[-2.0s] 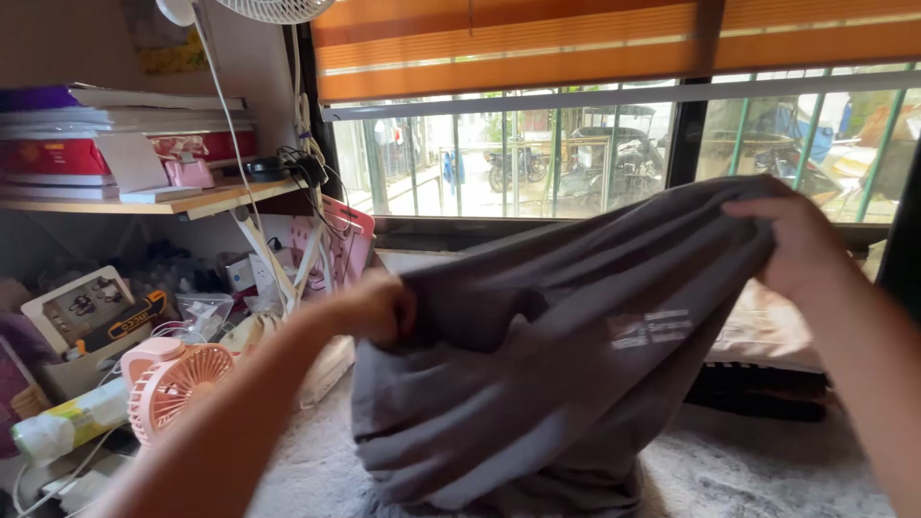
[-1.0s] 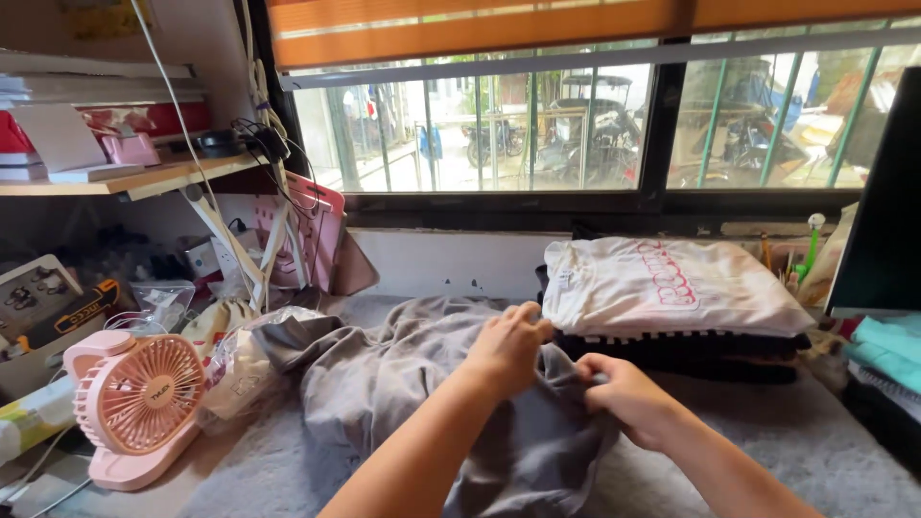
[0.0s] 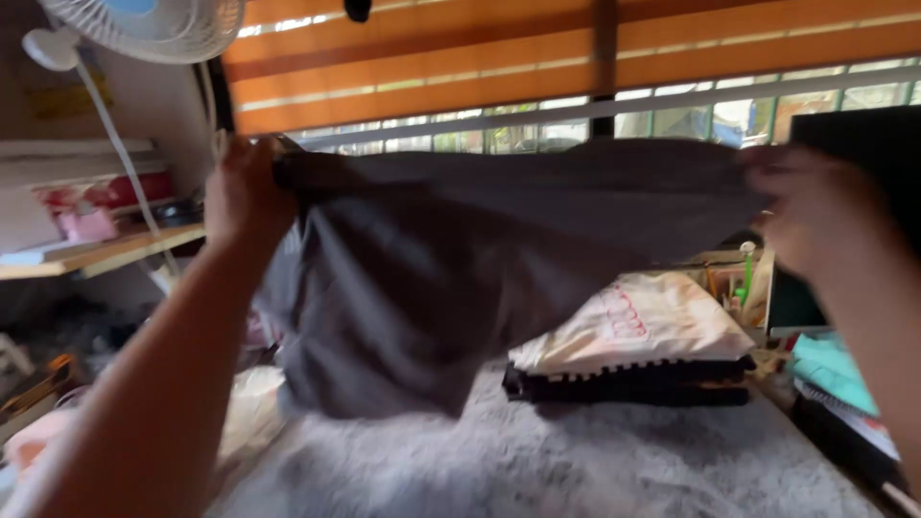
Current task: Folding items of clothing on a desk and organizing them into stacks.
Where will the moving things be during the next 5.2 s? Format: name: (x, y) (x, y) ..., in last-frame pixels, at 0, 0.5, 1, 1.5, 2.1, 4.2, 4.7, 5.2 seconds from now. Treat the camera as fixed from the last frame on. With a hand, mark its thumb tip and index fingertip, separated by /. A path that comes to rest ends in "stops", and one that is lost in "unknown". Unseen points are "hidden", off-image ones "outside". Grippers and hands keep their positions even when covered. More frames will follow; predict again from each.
gray polo shirt: (460, 259) (475, 439) (456, 439) (494, 394) (478, 329) (517, 469) (460, 391) (452, 259)
left hand: (296, 193)/(291, 176) (315, 510)/(330, 489) outside/(332, 504) outside/(279, 498) (209, 344)/(204, 336) outside (77, 332)/(88, 333) outside
right hand: (731, 214)/(725, 202) (672, 454)/(666, 439) (544, 441)/(561, 414) (673, 285)/(657, 293) (689, 172)/(674, 179) unknown

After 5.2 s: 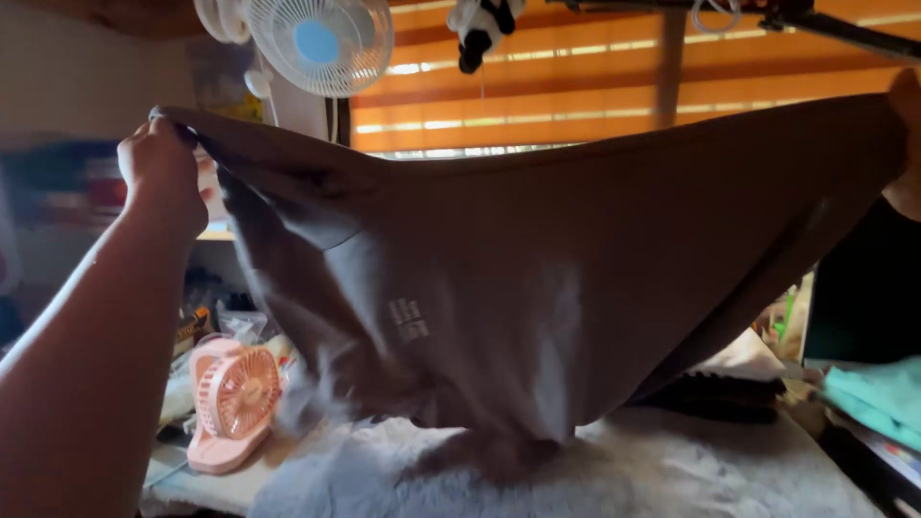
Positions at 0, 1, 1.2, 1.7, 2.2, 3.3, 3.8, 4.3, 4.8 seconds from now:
gray polo shirt: (525, 273) (511, 483) (524, 465) (553, 461) (561, 475) (681, 441) (555, 319) (546, 362) (541, 400)
left hand: (169, 127)/(195, 146) (338, 467)/(307, 481) (328, 444)/(309, 440) (337, 401)/(324, 404) (365, 416)/(342, 410) (308, 383)/(333, 347) (299, 296)/(281, 297) (301, 254)/(325, 240) (311, 360)/(317, 358)

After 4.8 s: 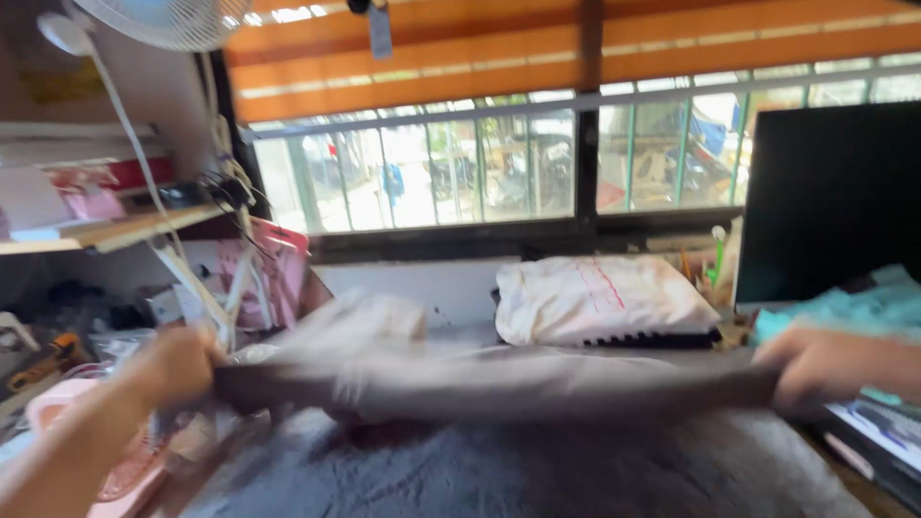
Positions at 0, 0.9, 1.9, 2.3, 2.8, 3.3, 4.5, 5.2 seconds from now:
gray polo shirt: (489, 377) (507, 455) (540, 477) (528, 449) (507, 476) (507, 473) (480, 480) (533, 316)
left hand: (213, 374)/(222, 370) (480, 419)/(462, 382) (475, 417)/(474, 396) (478, 409)/(464, 370) (344, 513)/(333, 490) (275, 501)/(250, 499) outside (202, 228)/(210, 237)
right hand: (785, 399)/(766, 383) (617, 412)/(619, 400) (675, 374)/(692, 357) (722, 321)/(707, 322) (710, 480)/(695, 436) (726, 458)/(725, 442) outside/(692, 497) (848, 172)/(816, 160)

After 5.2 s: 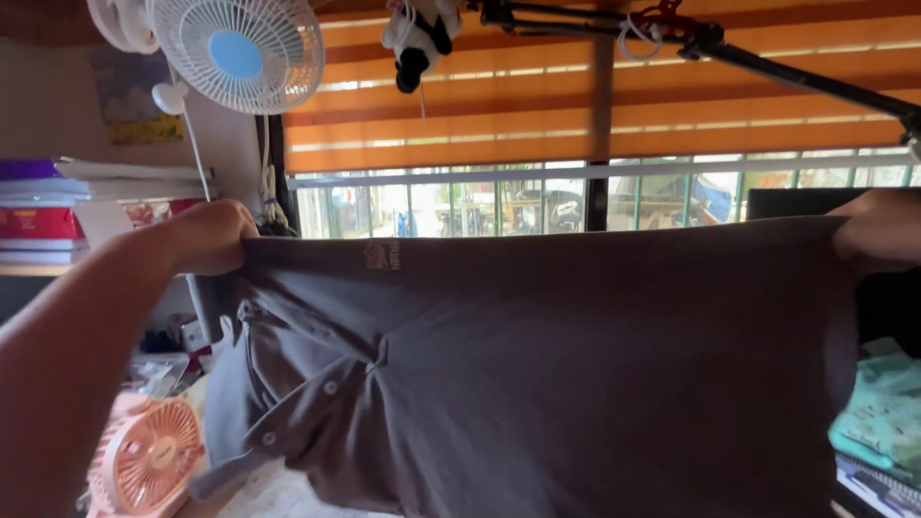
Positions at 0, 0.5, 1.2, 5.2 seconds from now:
gray polo shirt: (540, 367) (519, 371) (538, 377) (501, 506)
left hand: (244, 260)/(249, 269) (241, 291)/(277, 282) (237, 248)/(229, 238) (210, 494)/(222, 477)
right hand: (842, 253)/(812, 239) (813, 249)/(800, 221) (785, 311)/(776, 284) unknown

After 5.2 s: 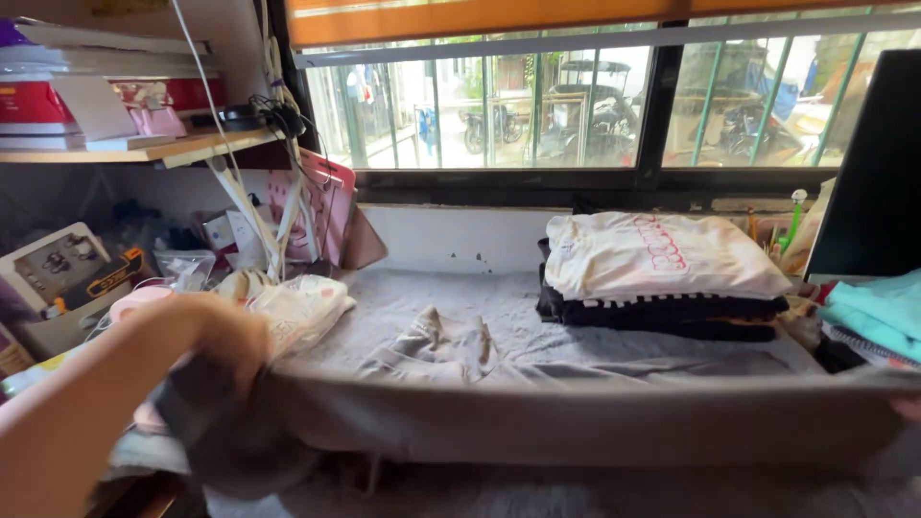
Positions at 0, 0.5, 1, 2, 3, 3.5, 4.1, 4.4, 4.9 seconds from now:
gray polo shirt: (532, 410) (590, 375) (566, 404) (537, 387) (571, 405) (563, 396) stops
left hand: (241, 396)/(252, 380) (470, 357)/(450, 326) (389, 411)/(372, 434) (323, 363)/(333, 365) (425, 383)/(420, 379) (435, 396)/(425, 393) (430, 376)/(425, 375) (428, 378)/(413, 377) (422, 377)/(410, 377)

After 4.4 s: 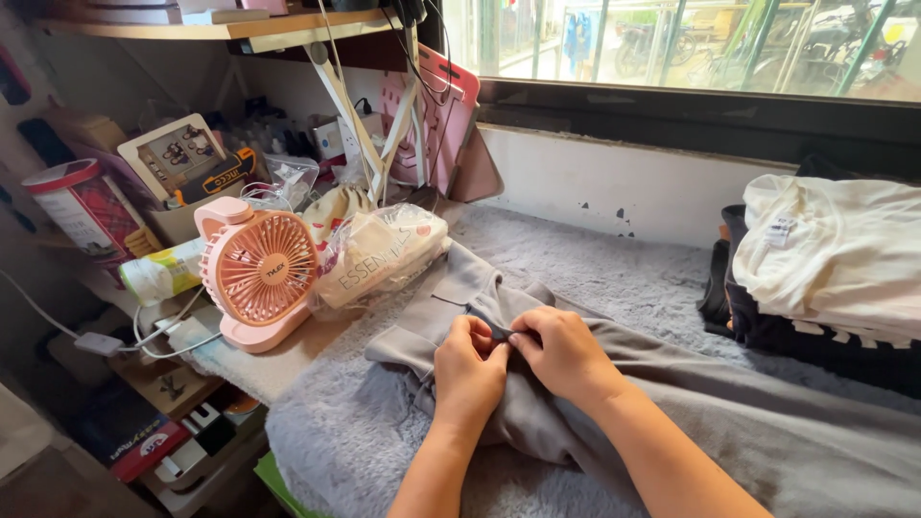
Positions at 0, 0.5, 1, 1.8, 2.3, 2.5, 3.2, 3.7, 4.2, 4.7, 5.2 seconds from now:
gray polo shirt: (676, 406) (678, 408) (671, 408) (683, 407) (681, 402) (668, 401) (655, 393) (660, 390) (661, 388) (610, 368) (638, 281)
left hand: (503, 341)/(487, 336) (498, 337)/(483, 334) (500, 338)/(479, 333) (495, 331)/(471, 328) (489, 342)/(464, 324) (485, 335)/(457, 323) (481, 324)/(480, 336) (487, 324)/(476, 334) (462, 339)/(451, 360) (434, 326)/(453, 331) (482, 185)/(492, 176)
right hand: (514, 338)/(516, 329) (517, 347)/(517, 335) (514, 337)/(519, 330) (506, 344)/(507, 343) (506, 338)/(505, 336) (494, 339)/(500, 335) (494, 325)/(493, 322) (495, 322)/(495, 315) (526, 293)/(526, 287) (513, 272)/(528, 284) (626, 99)/(608, 102)

